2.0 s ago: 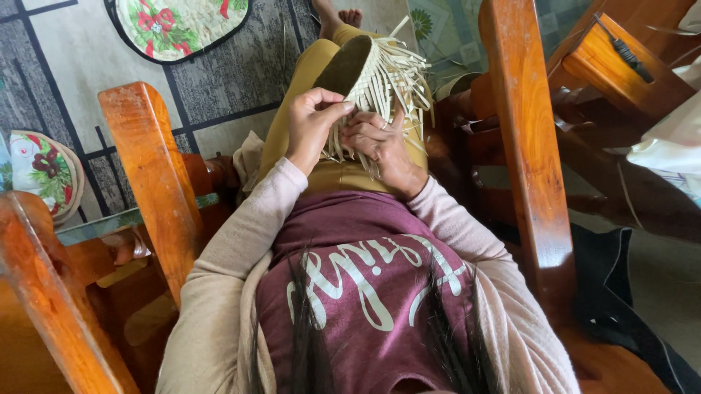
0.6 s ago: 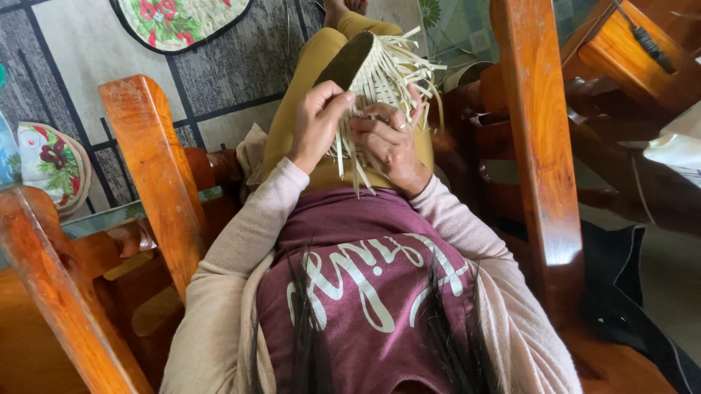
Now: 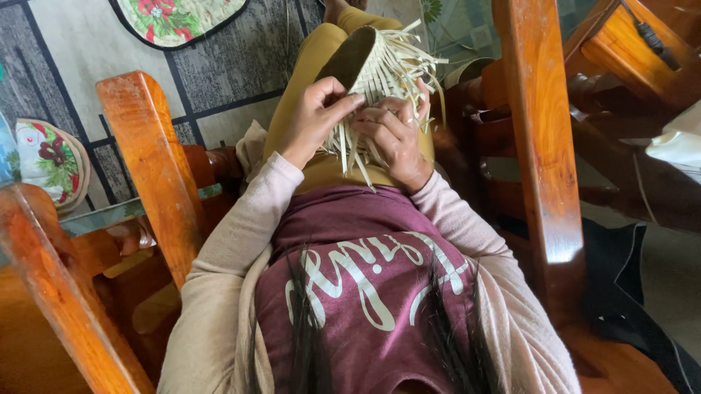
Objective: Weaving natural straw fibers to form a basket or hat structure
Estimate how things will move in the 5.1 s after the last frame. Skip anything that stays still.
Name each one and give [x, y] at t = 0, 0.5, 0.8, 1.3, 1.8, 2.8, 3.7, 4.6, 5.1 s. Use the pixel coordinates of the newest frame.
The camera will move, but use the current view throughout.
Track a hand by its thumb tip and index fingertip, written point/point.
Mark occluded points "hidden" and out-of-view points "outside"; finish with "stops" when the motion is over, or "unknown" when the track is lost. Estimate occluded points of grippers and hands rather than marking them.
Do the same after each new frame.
woven straw basket with loose strands: [378, 79] [376, 80] [377, 78] [376, 80] [378, 80] [380, 71] [382, 59] [374, 68] [367, 61]
left hand: [363, 97]/[352, 103] [362, 95]/[352, 103] [362, 102]/[358, 102] [361, 102]/[357, 105] [362, 83]/[346, 100] [366, 100]/[364, 96] [364, 89]/[367, 81] [352, 77]/[342, 91] [318, 50]/[325, 55]
right hand: [355, 130]/[353, 125] [352, 133]/[356, 135] [353, 127]/[356, 124] [348, 138]/[350, 136] [350, 138]/[349, 130] [357, 125]/[362, 119] [367, 107]/[369, 102] [348, 129]/[342, 122] [353, 117]/[354, 115]

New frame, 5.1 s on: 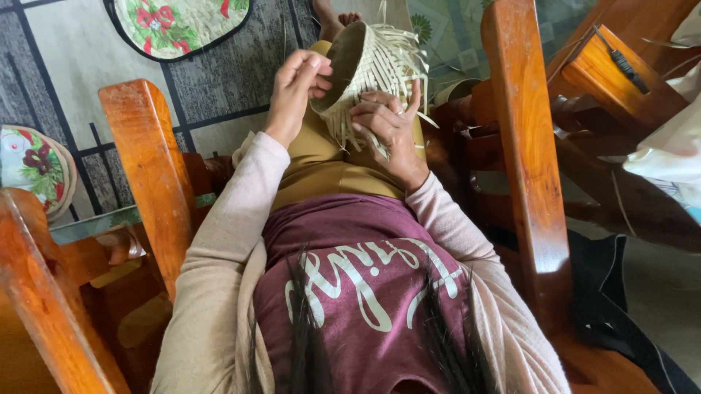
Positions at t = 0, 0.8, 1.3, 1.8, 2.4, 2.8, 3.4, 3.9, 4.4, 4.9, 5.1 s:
woven straw basket with loose strands: [367, 72] [366, 75] [369, 77] [368, 74] [374, 71] [361, 69] [365, 74] [373, 74] [376, 99] [355, 97] [352, 98]
left hand: [318, 62]/[325, 66] [315, 60]/[317, 58] [348, 74]/[338, 86] [352, 108]/[349, 108] [365, 83]/[360, 92] [355, 99]/[356, 95] [357, 98]/[354, 98] [360, 88]/[357, 92] [360, 84]/[348, 101] [339, 119]/[344, 116] [334, 111]/[338, 112]
right hand: [352, 124]/[353, 123] [354, 130]/[354, 129] [346, 136]/[345, 130] [355, 125]/[356, 122] [359, 120]/[360, 118] [361, 119]/[359, 112] [343, 135]/[346, 132] [348, 135]/[348, 129] [354, 150]/[346, 144] [347, 153]/[339, 145] [339, 156]/[336, 141]

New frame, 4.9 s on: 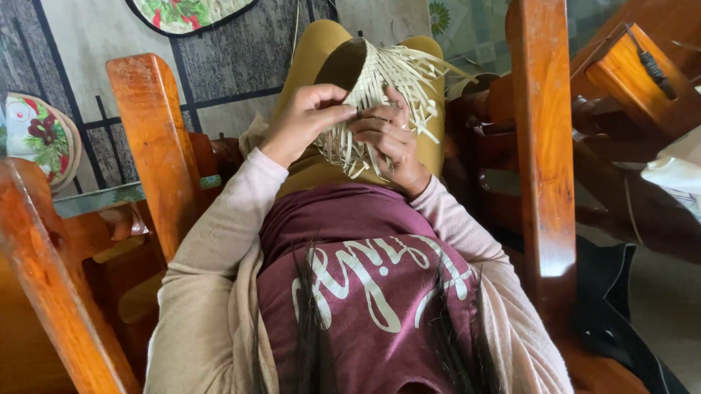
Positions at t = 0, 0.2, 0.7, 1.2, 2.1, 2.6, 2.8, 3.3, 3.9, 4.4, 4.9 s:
woven straw basket with loose strands: [370, 88] [366, 88] [355, 91] [358, 88] [348, 84] outside outside [379, 9] [386, 11] [389, 72] [391, 50]
left hand: [352, 110]/[357, 107] [347, 101]/[351, 102] [350, 102]/[345, 104] [339, 84]/[333, 103] [361, 130]/[352, 127] outside outside outside [319, 12]/[331, 1] [326, 62]/[335, 55] [296, 102]/[306, 97]
right hand: [358, 145]/[350, 136] [349, 148]/[347, 132] [336, 148]/[332, 139] [334, 164]/[326, 162] [382, 116]/[407, 73] [426, 93]/[428, 92] [424, 95]/[424, 90] outside [450, 25]/[433, 19] outside [395, 43]/outside

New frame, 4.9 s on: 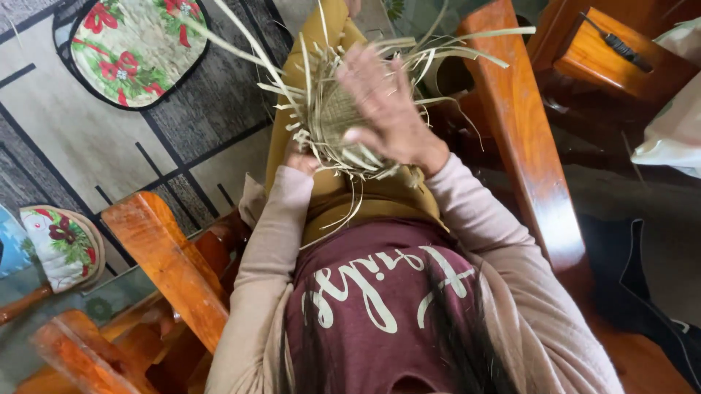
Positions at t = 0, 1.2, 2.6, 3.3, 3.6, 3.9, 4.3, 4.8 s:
woven straw basket with loose strands: [348, 112] [278, 188] [286, 98] [279, 103] [312, 116] [339, 143] [355, 151] [352, 154]
black-handled awl: [621, 47] [621, 47] [621, 47] [657, 44] [571, 74] [399, 157] [395, 163] [405, 169]
left hand: [275, 172]/[282, 163] [275, 110]/[282, 102] [289, 118]/[284, 105] [290, 127]/[293, 105] [309, 143]/[318, 114] [335, 159]/[348, 151] [347, 152]/[347, 164] [359, 157]/[347, 176]
right hand: [348, 135]/[342, 70] [271, 238]/[232, 185] [650, 46]/[672, 27] [649, 52]/[654, 44] [557, 95]/[557, 68] [397, 174]/[373, 164] [411, 185]/[389, 175] [415, 179]/[381, 172]

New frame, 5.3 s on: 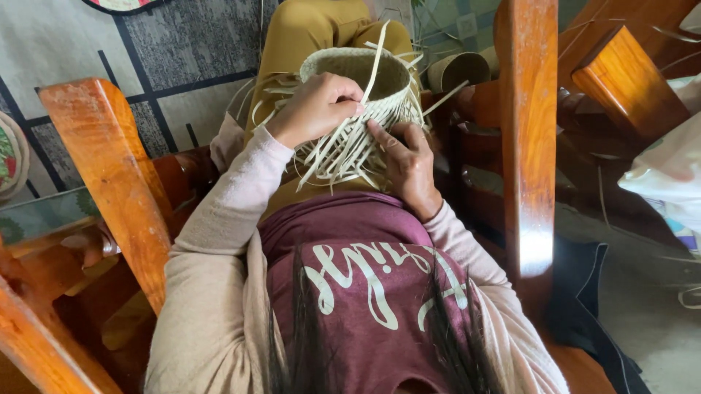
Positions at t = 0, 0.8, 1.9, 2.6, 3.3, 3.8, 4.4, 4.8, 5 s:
woven straw basket with loose strands: [359, 103] [357, 95] [350, 87] [348, 84] [348, 78] [355, 80] [393, 57] [398, 80] [400, 87]
black-handled awl: [389, 134] [385, 132] [369, 129] [366, 128] hidden hidden hidden hidden [374, 120]
left hand: [364, 107]/[350, 120] [341, 93]/[348, 93] [320, 106]/[323, 98] [315, 101]/[321, 92] [312, 87]/[321, 105] [341, 101]/[330, 106] [364, 69]/[363, 72] [370, 104]/[362, 93] [366, 102]/[360, 99]
right hand: [381, 140]/[375, 121] [369, 149]/[363, 118] [364, 132]/[367, 121] [367, 133]/[354, 115] [367, 137]/[357, 112] [387, 134]/[367, 111] [408, 131]/[422, 116] [377, 122]/[384, 106] [373, 126]/[380, 111]

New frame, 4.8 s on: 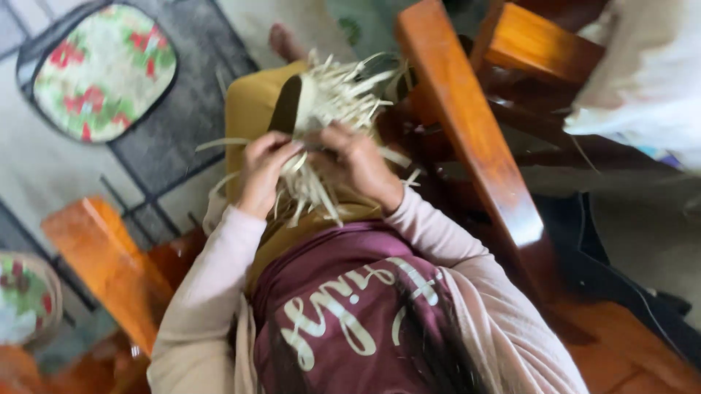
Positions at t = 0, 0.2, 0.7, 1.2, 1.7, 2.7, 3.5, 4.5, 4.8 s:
woven straw basket with loose strands: [318, 118] [321, 123] [274, 124] [276, 126] [274, 130] [303, 145] [336, 126] [296, 139] [300, 138]
black-handled awl: hidden [306, 157] [309, 183] [315, 190] [322, 182] [348, 133] [356, 151] [350, 167] hidden
left hand: [306, 144]/[298, 138] [301, 144]/[296, 143] [281, 142]/[277, 144] [286, 150]/[292, 160] [295, 156]/[297, 164] [302, 162]/[308, 164] [311, 147]/[307, 129] [304, 148]/[302, 145] [306, 144]/[304, 144]
right hand: [310, 158]/[309, 143] [308, 161]/[308, 148] [299, 173]/[299, 158] [309, 169]/[313, 171] [312, 161]/[314, 162] [314, 136]/[298, 136] [329, 157]/[325, 145] [352, 167]/[310, 165] [325, 184]/[314, 157]

